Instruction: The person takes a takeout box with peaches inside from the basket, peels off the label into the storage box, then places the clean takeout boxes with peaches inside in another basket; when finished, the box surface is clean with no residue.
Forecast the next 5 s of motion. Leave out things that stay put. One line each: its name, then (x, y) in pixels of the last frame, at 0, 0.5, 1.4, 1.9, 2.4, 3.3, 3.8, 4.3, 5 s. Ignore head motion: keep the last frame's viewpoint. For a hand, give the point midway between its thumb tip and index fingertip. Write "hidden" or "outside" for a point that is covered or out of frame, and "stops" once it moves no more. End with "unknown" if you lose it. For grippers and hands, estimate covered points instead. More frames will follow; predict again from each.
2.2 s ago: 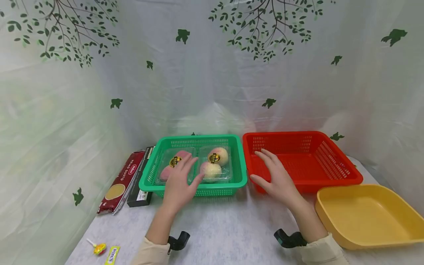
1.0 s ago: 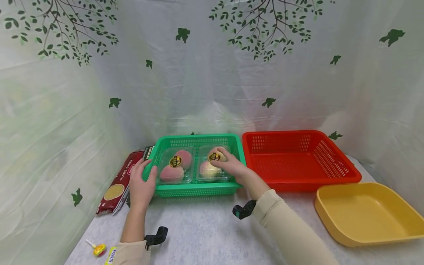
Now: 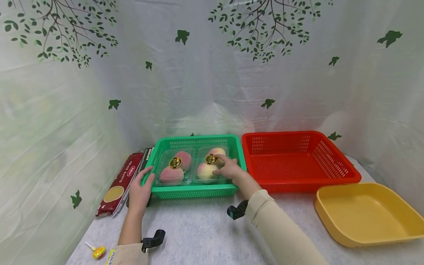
clear plastic box of yellow-pink peaches: (211, 165) (211, 163) (211, 165) (213, 165) (214, 161) (231, 167) (242, 186) (249, 209) (252, 222)
round black and gold sticker label: (210, 159) (207, 158) (207, 159) (208, 160) (212, 153) (234, 156) (247, 175) (252, 199) (252, 215)
right hand: (208, 163) (206, 160) (211, 156) (214, 154) (221, 149) (245, 154) (256, 169) (259, 186) (255, 197)

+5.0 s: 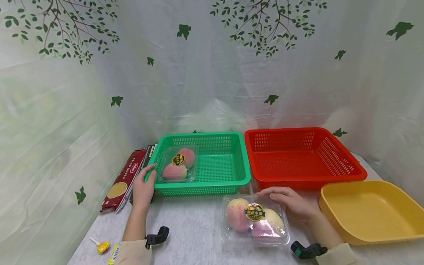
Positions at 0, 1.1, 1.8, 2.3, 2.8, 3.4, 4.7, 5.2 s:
round black and gold sticker label: (254, 212) (256, 209) (256, 209) (256, 209) (256, 210) (256, 211) (291, 193) (324, 185)
left hand: (149, 166) (183, 165) (220, 201) (229, 204) stops
right hand: (258, 195) (254, 193) (248, 204) (248, 206) (247, 209) (247, 205) (280, 184) (315, 178)

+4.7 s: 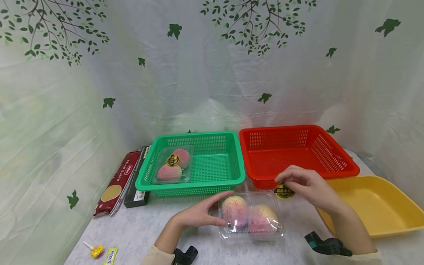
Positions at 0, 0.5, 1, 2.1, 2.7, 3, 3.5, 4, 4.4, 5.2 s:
clear plastic box of yellow-pink peaches: (250, 216) (250, 216) (250, 216) (250, 216) (250, 216) (250, 216) (250, 216) (254, 217) (254, 218) (257, 225)
round black and gold sticker label: (284, 191) (317, 182) (333, 190) (333, 199) stops
left hand: (224, 206) (224, 206) (224, 206) (224, 206) (224, 205) (225, 203) (225, 204) (227, 198) (228, 199) (230, 207)
right hand: (274, 183) (308, 176) (324, 183) (321, 194) (331, 184) (340, 167) (340, 164) (337, 167) stops

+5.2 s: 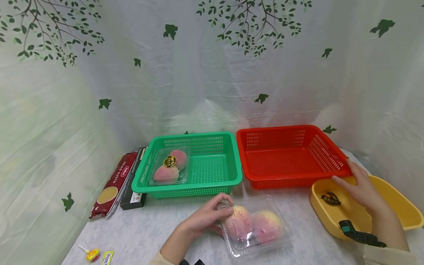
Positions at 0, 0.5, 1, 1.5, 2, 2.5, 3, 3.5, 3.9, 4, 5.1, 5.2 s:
clear plastic box of yellow-pink peaches: (254, 226) (263, 230) (269, 208) (272, 162) (274, 150) (277, 157) (285, 157) (294, 158) stops
left hand: (227, 208) (237, 208) (238, 190) (244, 153) (254, 141) (264, 148) (272, 159) (278, 162) (277, 159) (273, 153) (217, 151) (212, 152)

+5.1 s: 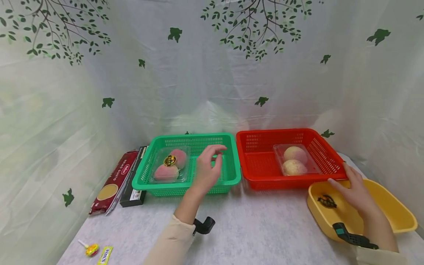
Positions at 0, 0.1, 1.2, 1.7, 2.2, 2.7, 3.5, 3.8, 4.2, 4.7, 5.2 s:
clear plastic box of pink peaches: (170, 165) (170, 165) (170, 165) (170, 165) (170, 165) (170, 165) (170, 165) (171, 163) (174, 166) (177, 167) (180, 167)
left hand: (217, 151) (212, 152) (147, 164) (139, 167) stops
right hand: (331, 171) (330, 171) (314, 164) (264, 151) (214, 155) (189, 157) (174, 165) (175, 165) (177, 165) (177, 163) (180, 162)

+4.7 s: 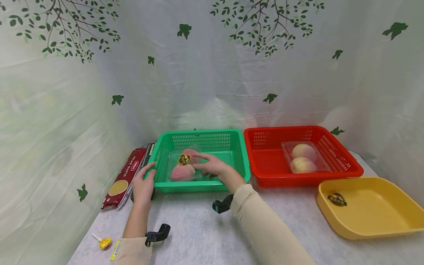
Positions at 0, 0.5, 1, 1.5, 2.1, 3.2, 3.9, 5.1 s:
clear plastic box of pink peaches: (185, 164) (188, 164) (193, 161) (194, 157) (204, 157) (234, 188) (249, 221) (254, 217)
right hand: (186, 160) (189, 159) (193, 156) (198, 151) (213, 149) (249, 177) (256, 199) (255, 187)

